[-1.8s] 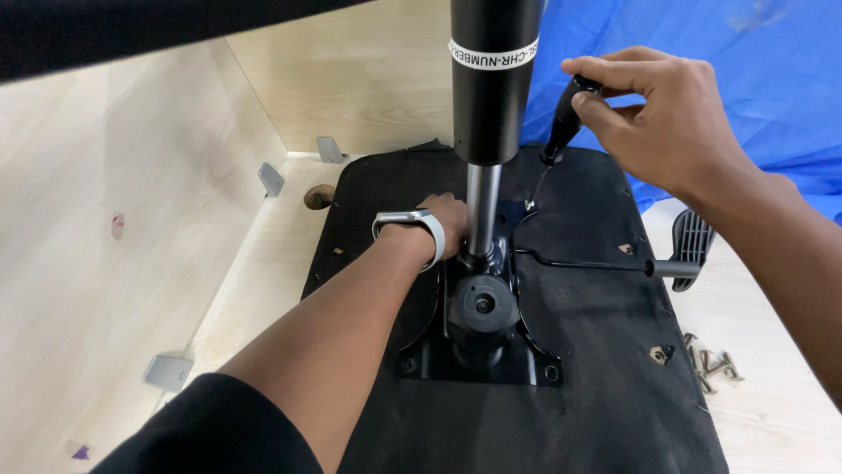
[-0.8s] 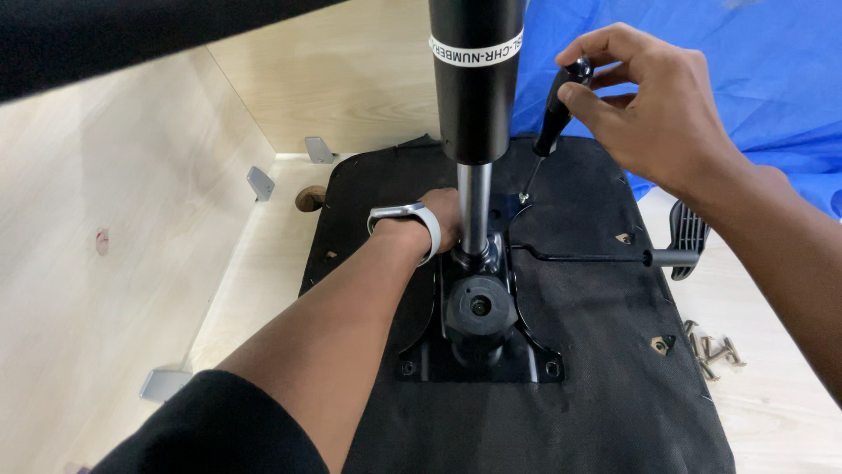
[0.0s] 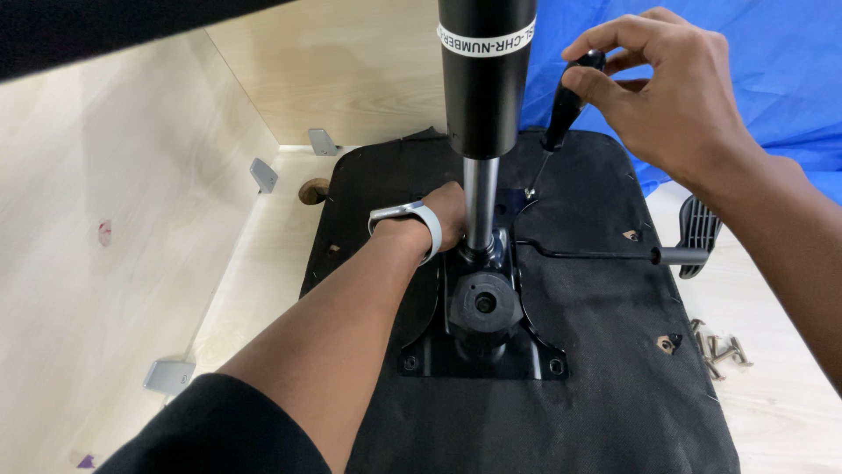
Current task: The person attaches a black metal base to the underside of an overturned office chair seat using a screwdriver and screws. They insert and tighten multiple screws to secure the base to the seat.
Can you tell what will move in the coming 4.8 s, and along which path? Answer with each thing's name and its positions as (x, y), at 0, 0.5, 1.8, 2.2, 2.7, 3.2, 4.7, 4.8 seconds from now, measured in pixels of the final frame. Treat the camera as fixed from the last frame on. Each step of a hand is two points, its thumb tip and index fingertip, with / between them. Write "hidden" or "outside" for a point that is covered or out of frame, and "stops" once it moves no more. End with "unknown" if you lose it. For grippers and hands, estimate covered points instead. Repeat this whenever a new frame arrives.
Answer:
right hand: (570, 74)/(570, 51) (584, 68)/(579, 52) (579, 73)/(594, 56) (573, 75)/(584, 66) (582, 81)/(580, 61) (568, 87)/(567, 58) (583, 76)/(575, 42) (585, 75)/(578, 43)

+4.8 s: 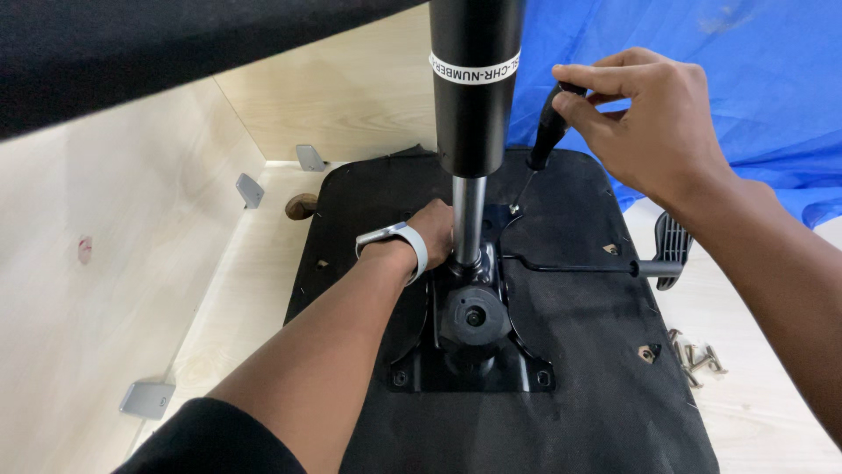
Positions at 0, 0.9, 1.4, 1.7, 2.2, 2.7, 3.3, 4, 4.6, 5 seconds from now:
right hand: (567, 100)/(559, 69) (568, 105)/(550, 79) (573, 100)/(542, 75) (560, 102)/(552, 62) (570, 102)/(563, 73) (564, 97)/(555, 73) (567, 95)/(556, 69) (567, 96)/(555, 72) (551, 100)/(546, 76) (564, 94)/(557, 77)

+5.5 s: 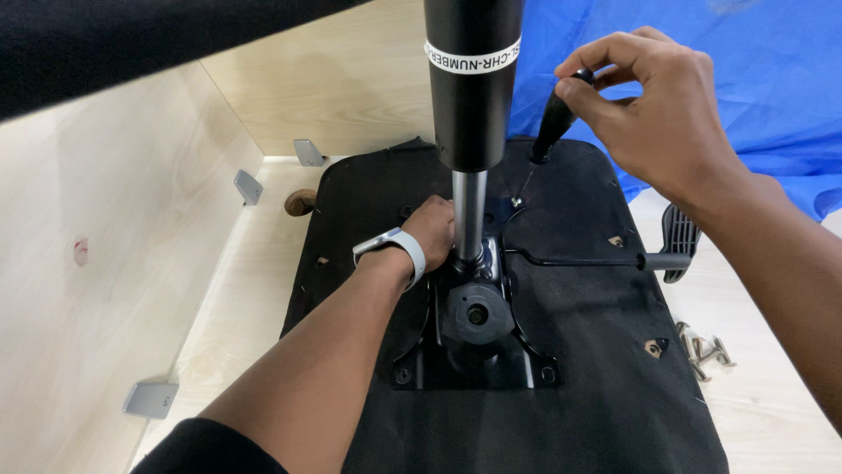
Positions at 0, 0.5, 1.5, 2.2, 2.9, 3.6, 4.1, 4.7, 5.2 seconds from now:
right hand: (564, 88)/(562, 73) (576, 83)/(562, 61) (562, 86)/(554, 66) (563, 96)/(548, 69) (546, 98)/(561, 74) (570, 93)/(567, 71) (554, 93)/(578, 74) (570, 104)/(564, 77) (573, 98)/(570, 70)

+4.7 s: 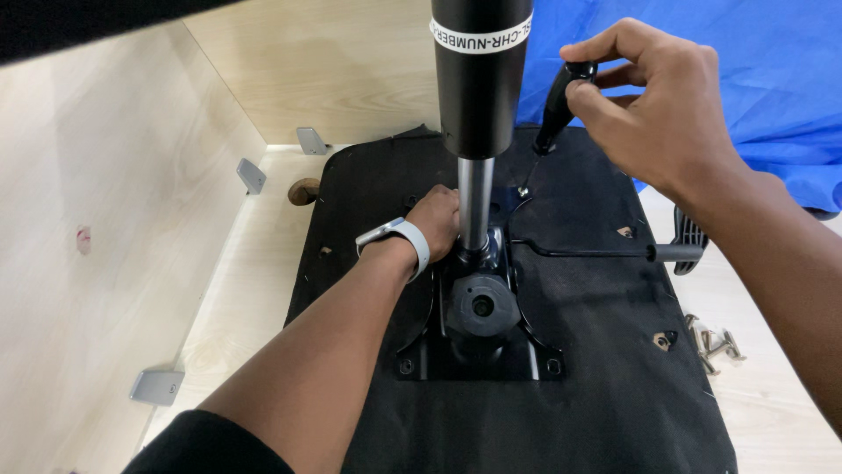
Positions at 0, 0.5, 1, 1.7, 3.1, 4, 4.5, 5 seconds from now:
right hand: (580, 87)/(573, 59) (583, 81)/(580, 51) (574, 78)/(580, 58) (585, 87)/(578, 58) (565, 79)/(587, 56) (589, 79)/(583, 51) (585, 75)/(585, 56) (572, 73)/(587, 60)

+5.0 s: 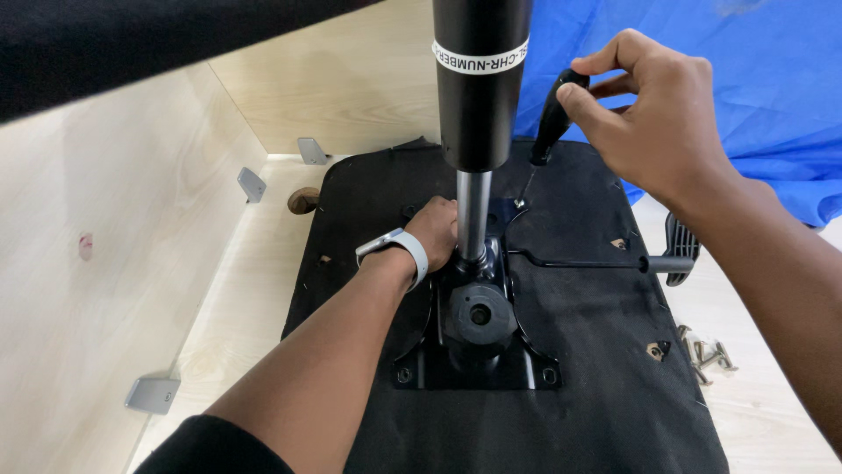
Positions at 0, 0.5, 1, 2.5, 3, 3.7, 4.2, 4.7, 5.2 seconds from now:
right hand: (569, 89)/(583, 76) (557, 87)/(583, 71) (570, 90)/(564, 68) (569, 89)/(573, 71) (562, 91)/(567, 76) (569, 94)/(566, 75) (555, 92)/(570, 82) (553, 90)/(585, 83) (563, 95)/(575, 84)

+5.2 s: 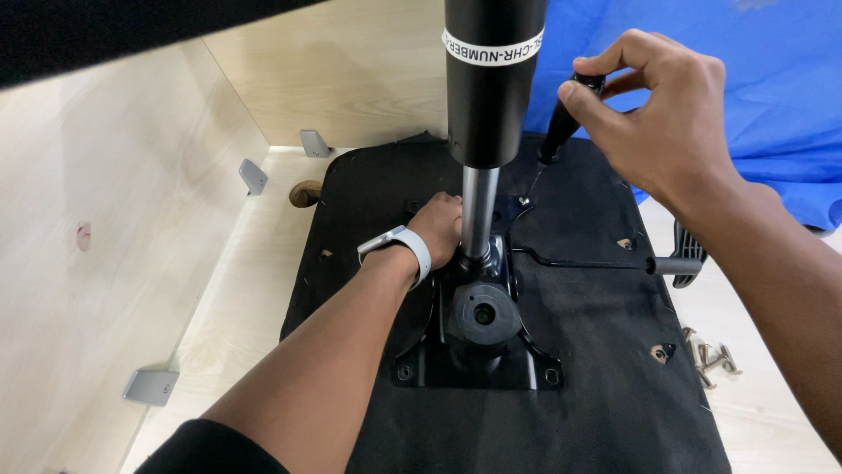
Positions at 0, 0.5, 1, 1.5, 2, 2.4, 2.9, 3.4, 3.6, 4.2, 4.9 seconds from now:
left hand: (472, 216)/(470, 225) (471, 217)/(472, 233) (468, 218)/(472, 230) (467, 216)/(468, 234) (466, 215)/(469, 224) (470, 218)/(470, 234) (471, 216)/(471, 231) (467, 221)/(463, 246) stops
right hand: (574, 89)/(586, 77) (577, 89)/(583, 73) (565, 87)/(582, 72) (566, 88)/(589, 77) (572, 88)/(584, 72) (578, 95)/(581, 75) (560, 91)/(553, 70) (562, 98)/(569, 84) (565, 118)/(563, 93) (581, 129)/(569, 112) (584, 123)/(570, 96)

